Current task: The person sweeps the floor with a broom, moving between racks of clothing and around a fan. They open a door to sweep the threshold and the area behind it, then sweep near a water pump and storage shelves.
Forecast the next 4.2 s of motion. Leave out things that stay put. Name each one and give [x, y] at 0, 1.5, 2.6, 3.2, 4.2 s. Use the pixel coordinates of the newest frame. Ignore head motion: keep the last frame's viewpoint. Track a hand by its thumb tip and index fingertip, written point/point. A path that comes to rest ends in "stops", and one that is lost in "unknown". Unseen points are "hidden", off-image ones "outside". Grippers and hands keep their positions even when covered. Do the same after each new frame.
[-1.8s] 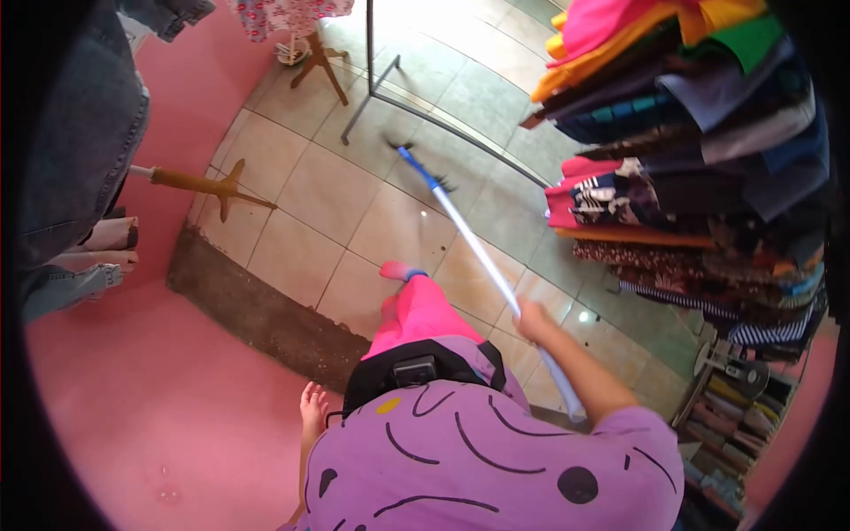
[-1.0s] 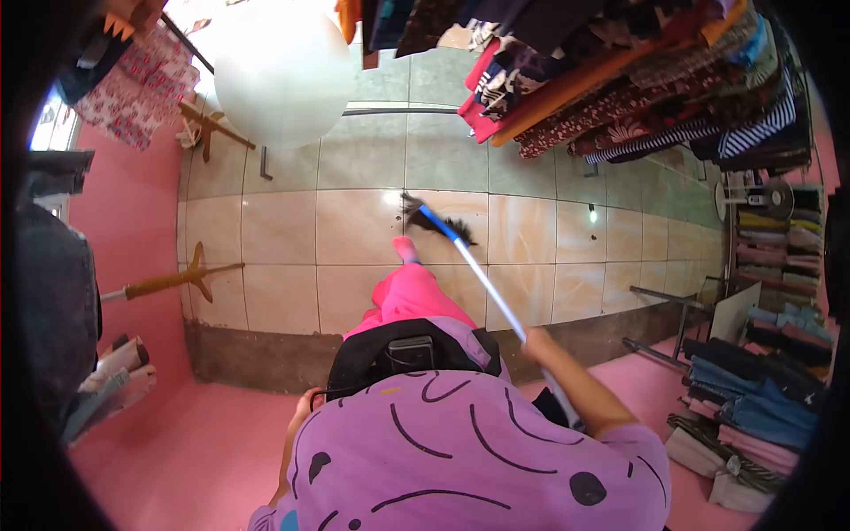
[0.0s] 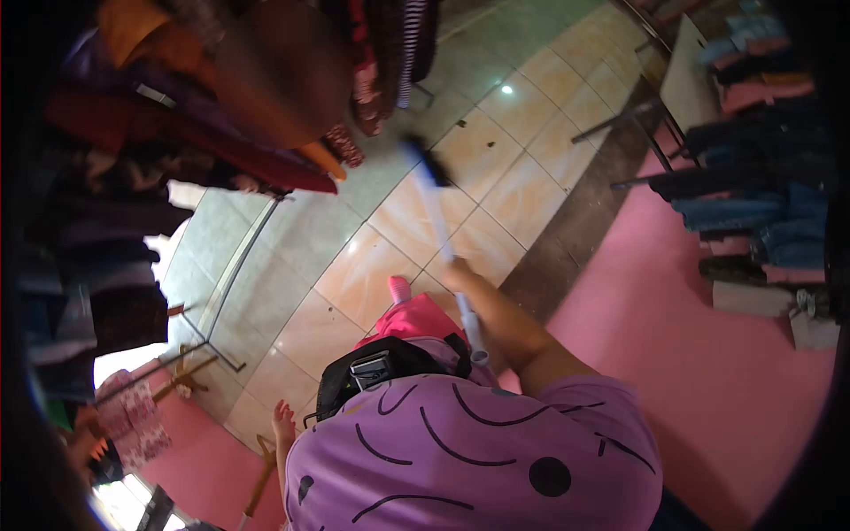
blue broom with pale handle and black bristles: [438, 228] [561, 224] [559, 50] [614, 38] [635, 27]
left hand: [289, 409]/[284, 400] [343, 143]/[348, 143] [432, 18]/[423, 25] outside outside
right hand: [444, 269]/[448, 268] [534, 259]/[540, 261] [563, 68]/[564, 69] [610, 51]/[615, 55] [628, 28]/[630, 31]

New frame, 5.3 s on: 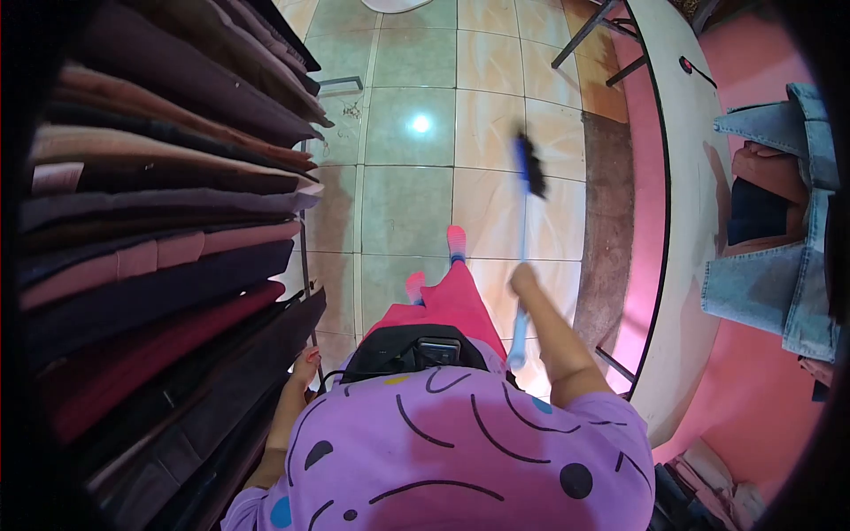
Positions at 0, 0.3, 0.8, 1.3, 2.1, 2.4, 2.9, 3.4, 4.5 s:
blue broom with pale handle and black bristles: [525, 232] [380, 250] [586, 146] [483, 39] outside outside outside outside outside
left hand: [320, 358]/[319, 349] [330, 326]/[331, 317] [343, 326]/[344, 322] [321, 200]/[320, 196] [354, 96]/[352, 101] [388, 130]/[391, 132] [301, 57]/[305, 70] [298, 44]/[307, 57] [243, 5]/[241, 9]
right hand: [517, 279]/[517, 281] [438, 290]/[434, 281] [582, 189]/[582, 190] [513, 80]/[510, 80] [529, 1]/[530, 2] outside outside outside outside

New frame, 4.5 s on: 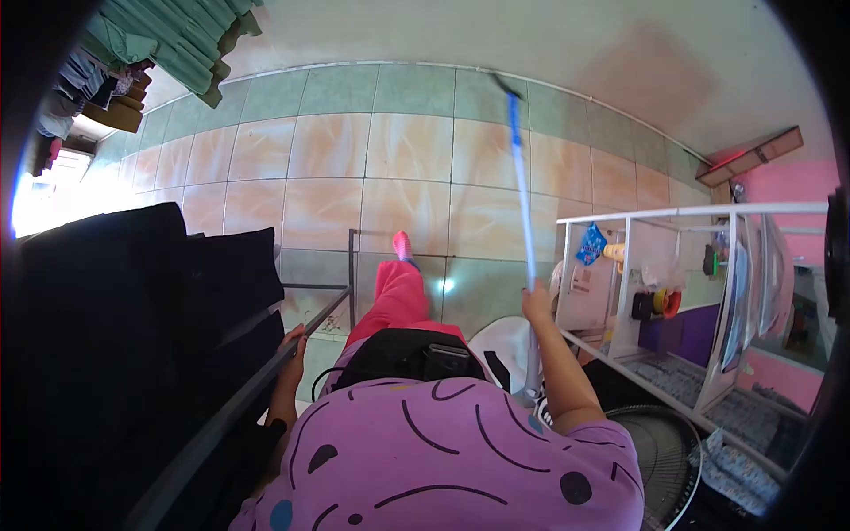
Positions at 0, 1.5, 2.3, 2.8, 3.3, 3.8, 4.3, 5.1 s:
blue broom with pale handle and black bristles: [526, 219] [403, 71] [264, 56] [284, 65] [205, 94] [224, 89] [232, 127] [199, 152]
left hand: [304, 340]/[303, 331] [318, 272]/[325, 269] [306, 242]/[308, 241] [362, 245]/[367, 248] [392, 170]/[393, 176] [402, 122]/[403, 129] [393, 100]/[395, 104] [307, 179]/[312, 184]
right hand: [527, 287]/[534, 280] [453, 98]/[453, 98] [281, 58]/[283, 58] [312, 45]/[313, 46] [235, 58]/[235, 61] [244, 53]/[245, 53] [243, 78]/[246, 81] [202, 105]/[206, 105]

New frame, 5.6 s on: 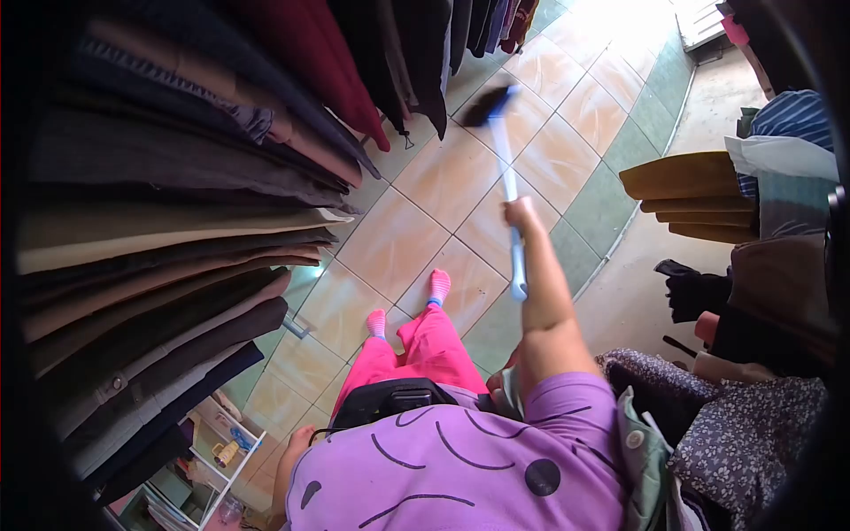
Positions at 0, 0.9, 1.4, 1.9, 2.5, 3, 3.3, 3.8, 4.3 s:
blue broom with pale handle and black bristles: [507, 175] [567, 197] [514, 302] [578, 235] [467, 312] [550, 271] [466, 369] [620, 184] [572, 196]
left hand: [314, 433]/[317, 432] [306, 398]/[307, 391] [344, 299]/[344, 291] [433, 158]/[438, 155] [440, 129]/[443, 127] [459, 88]/[463, 74] [419, 93]/[418, 78] [434, 77]/[420, 74] [410, 50]/[410, 74]
right hand: [498, 208]/[493, 214] [559, 242]/[563, 246] [544, 356]/[541, 351] [543, 305]/[551, 299] [436, 325]/[432, 333] [497, 294]/[496, 298] [466, 355]/[463, 356] [606, 187]/[605, 188] [558, 213]/[558, 214]

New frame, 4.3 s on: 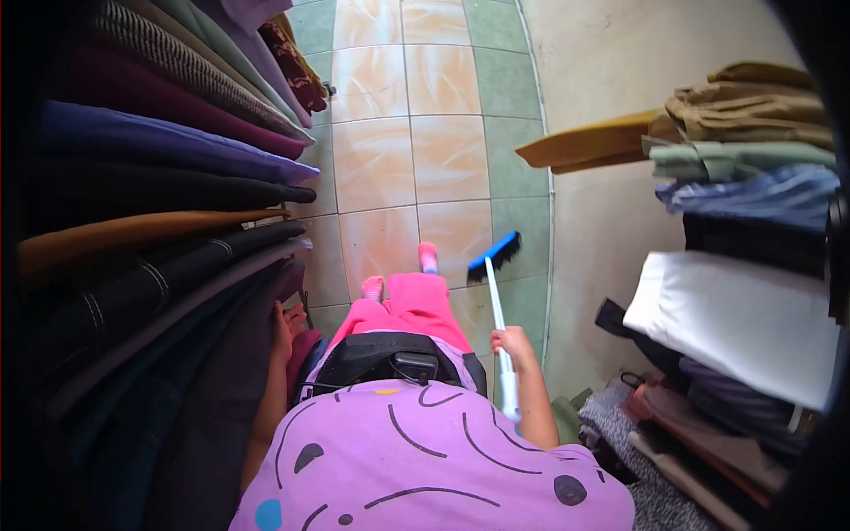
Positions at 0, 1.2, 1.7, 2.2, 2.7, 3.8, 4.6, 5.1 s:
blue broom with pale handle and black bristles: [495, 303] [419, 137] [417, 208] [349, 158] [398, 139] [468, 81] [471, 50] outside
left hand: [277, 304]/[295, 303] [328, 312]/[337, 316] [355, 336]/[360, 338] [368, 351]/[373, 352] [366, 322]/[371, 322] [427, 348]/[426, 347] [400, 329]/[398, 327] [305, 254]/[305, 255]
right hand: [493, 333]/[494, 336] [466, 178]/[463, 175] [462, 184]/[470, 179] [388, 152]/[399, 149] [461, 165]/[474, 169] [538, 113]/[537, 114] [518, 86]/[517, 88] [441, 17]/[443, 20]

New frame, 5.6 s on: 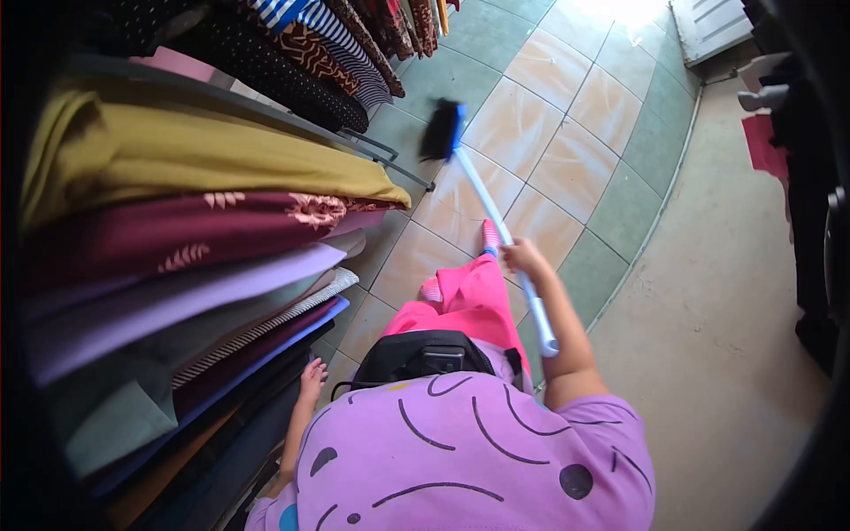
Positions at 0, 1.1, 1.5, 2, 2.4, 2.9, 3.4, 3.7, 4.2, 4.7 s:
blue broom with pale handle and black bristles: [486, 202] [605, 76] [489, 171] [610, 130] [641, 175] [555, 313] [531, 301] [616, 187] [547, 365] [656, 176]
left hand: [320, 369]/[320, 363] [379, 357]/[381, 350] [385, 337]/[385, 332] [396, 305]/[394, 298] [427, 218]/[426, 208] [410, 133]/[409, 131] [474, 99]/[479, 95] [424, 102]/[429, 101] [401, 108]/[401, 108] [417, 102]/[419, 102]
right hand: [501, 247]/[503, 250] [601, 122]/[608, 122] [522, 216]/[522, 217] [638, 198]/[638, 188] [653, 223]/[652, 219] [493, 387]/[501, 389] [490, 321]/[488, 321] [580, 216]/[578, 215] [534, 361]/[530, 363] [644, 177]/[643, 178]

